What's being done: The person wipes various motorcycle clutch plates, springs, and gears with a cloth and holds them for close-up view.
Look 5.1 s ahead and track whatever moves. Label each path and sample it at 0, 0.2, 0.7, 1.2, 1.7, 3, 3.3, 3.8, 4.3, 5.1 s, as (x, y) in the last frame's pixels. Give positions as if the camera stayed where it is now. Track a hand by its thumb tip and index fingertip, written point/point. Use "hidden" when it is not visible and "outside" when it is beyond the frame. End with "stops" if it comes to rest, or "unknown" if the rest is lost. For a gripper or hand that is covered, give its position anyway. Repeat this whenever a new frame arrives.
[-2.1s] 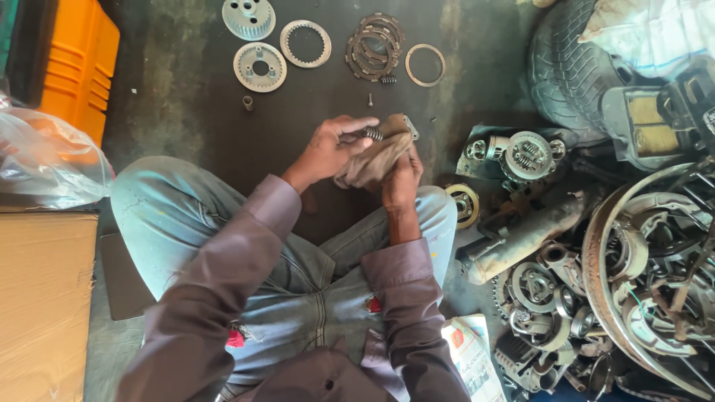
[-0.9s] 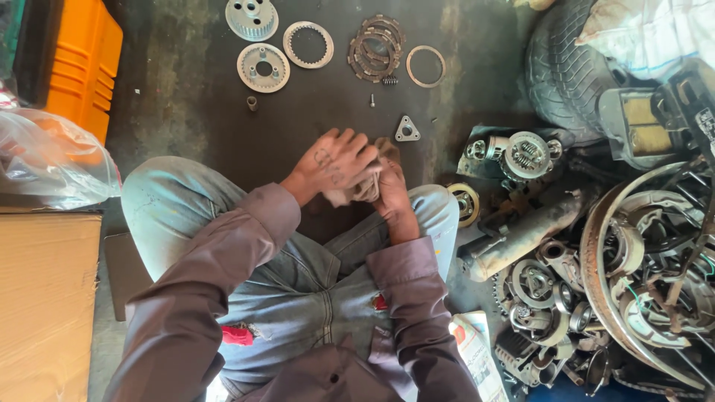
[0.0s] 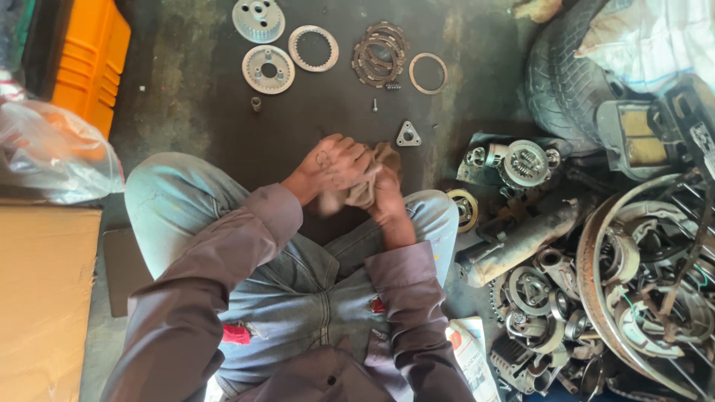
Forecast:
brown cloth rag: (362, 182) (364, 178) (367, 169) (369, 173) (375, 167) (356, 172) (362, 170) (386, 167) (385, 164) (366, 169)
dark coil clutch spring: hidden (363, 153) (349, 127) (370, 152) (369, 155) (261, 117) (257, 113) stops
dark coil clutch spring: (392, 86) (392, 86) (392, 86) (392, 86) (392, 86) (392, 86) (392, 86) (392, 86) (399, 92) (358, 170)
left hand: (369, 168)/(366, 162) (380, 167)/(367, 153) (363, 138)/(365, 120) (372, 161)/(376, 144) (376, 162)/(374, 150) (271, 118)/(262, 114) (322, 116)/(308, 118) (395, 101)/(400, 84) (397, 99)/(402, 84) (364, 182)/(374, 154)
right hand: (377, 162)/(367, 160) (384, 161)/(371, 156) (394, 155)/(386, 146) (389, 154)/(376, 148) (390, 157)/(383, 148) (389, 160)/(379, 156) (399, 162)/(393, 154) (410, 164)/(410, 165) (407, 154)/(401, 156) (376, 162)/(364, 156)

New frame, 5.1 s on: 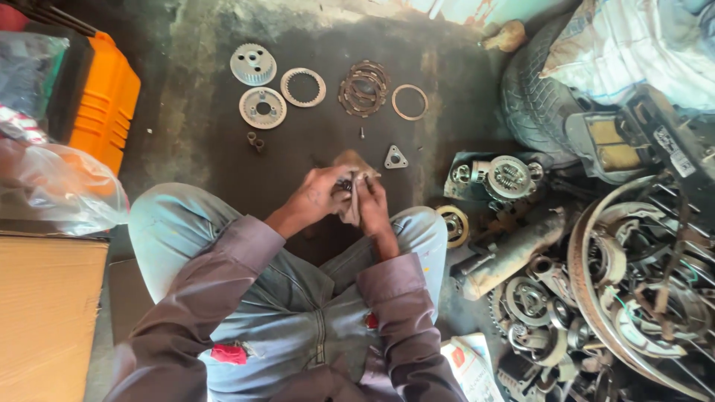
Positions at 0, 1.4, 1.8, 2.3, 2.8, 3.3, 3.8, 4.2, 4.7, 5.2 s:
brown cloth rag: (353, 184) (355, 192) (348, 184) (344, 190) (352, 193) (343, 185) (351, 190) (342, 182) (349, 181) (337, 183)
dark coil clutch spring: (345, 185) hidden hidden hidden hidden (360, 179) (345, 178) (360, 167) (362, 196) hidden
left hand: (351, 195)/(357, 168) (354, 181)/(342, 185) (354, 170)/(349, 179) (349, 172)/(344, 179) (351, 170)/(343, 163) (331, 148)/(341, 162) (349, 185)/(354, 169) (346, 180)/(352, 162) (347, 185)/(347, 165) (344, 185)/(340, 175)
right hand: (363, 178)/(352, 175) (360, 178)/(352, 180) (359, 180)/(361, 187) (353, 173)/(351, 176) (359, 175)/(350, 174) (376, 173)/(362, 167) (385, 168)/(363, 168) (382, 171)/(381, 164) (367, 177)/(358, 185) (346, 182)/(341, 176)

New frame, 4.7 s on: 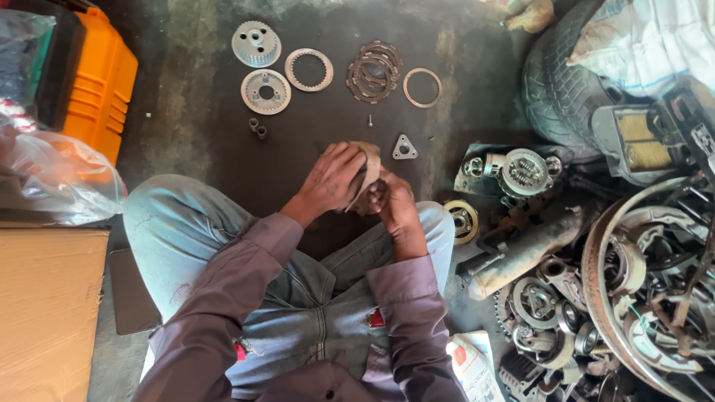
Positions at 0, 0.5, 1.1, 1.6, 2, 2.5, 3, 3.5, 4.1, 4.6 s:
brown cloth rag: (365, 175) (352, 175) (355, 172) (360, 178) (352, 175) (353, 167) (358, 181) (360, 182) (368, 172) (366, 170)
dark coil clutch spring: (378, 188) hidden hidden hidden (365, 177) (366, 166) hidden hidden hidden hidden
right hand: (384, 169)/(374, 177) (362, 175)/(357, 168) (375, 169)/(359, 185) (372, 176)/(368, 189) (367, 178)/(366, 169) (372, 171)/(374, 160) (380, 173)/(370, 176) (377, 174)/(370, 171) stops

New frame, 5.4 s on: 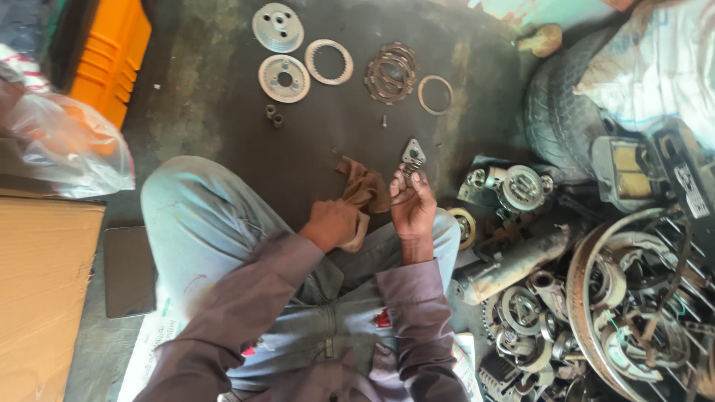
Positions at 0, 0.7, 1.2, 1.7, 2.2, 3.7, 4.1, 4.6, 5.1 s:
brown cloth rag: (361, 199) (345, 198) (342, 202) (368, 199) (347, 186) (345, 180) (354, 180) stops
dark coil clutch spring: (409, 171) (296, 96) (288, 91) (281, 103) stops
small steel bolt: (384, 122) (384, 122) (384, 122) hidden hidden (381, 170) (368, 172) (398, 156) (384, 163)
left hand: (358, 221)/(351, 221) (374, 210)/(369, 200) (373, 219)/(369, 205) (385, 219)/(379, 215) (327, 128)/(347, 151) (332, 150)/(333, 152) (351, 154)/(350, 155) (354, 159)/(362, 166) (359, 164)/(369, 164)
right hand: (415, 176)/(415, 168) (307, 114)/(312, 99) (310, 113)/(309, 97) (389, 133)/(388, 126) (409, 154)/(409, 147) (387, 175)/(382, 165) (373, 177)/(368, 168) (402, 163)/(397, 155) (391, 169)/(387, 159)

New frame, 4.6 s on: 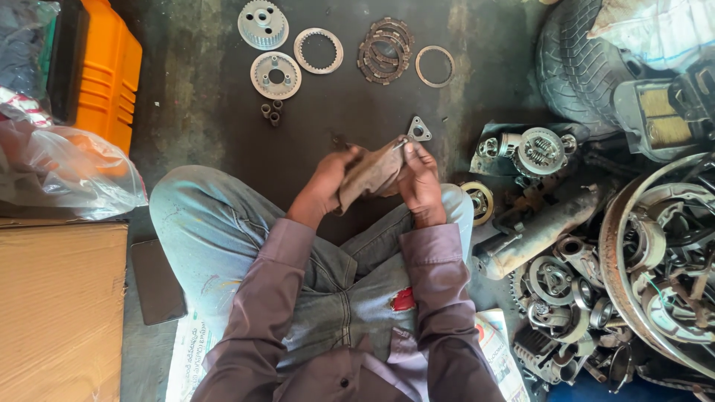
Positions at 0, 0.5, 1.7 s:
small steel bolt: (402, 142) (388, 152) hidden
right hand: (408, 148)/(402, 140) (397, 156)/(392, 146) (378, 163)/(373, 154)

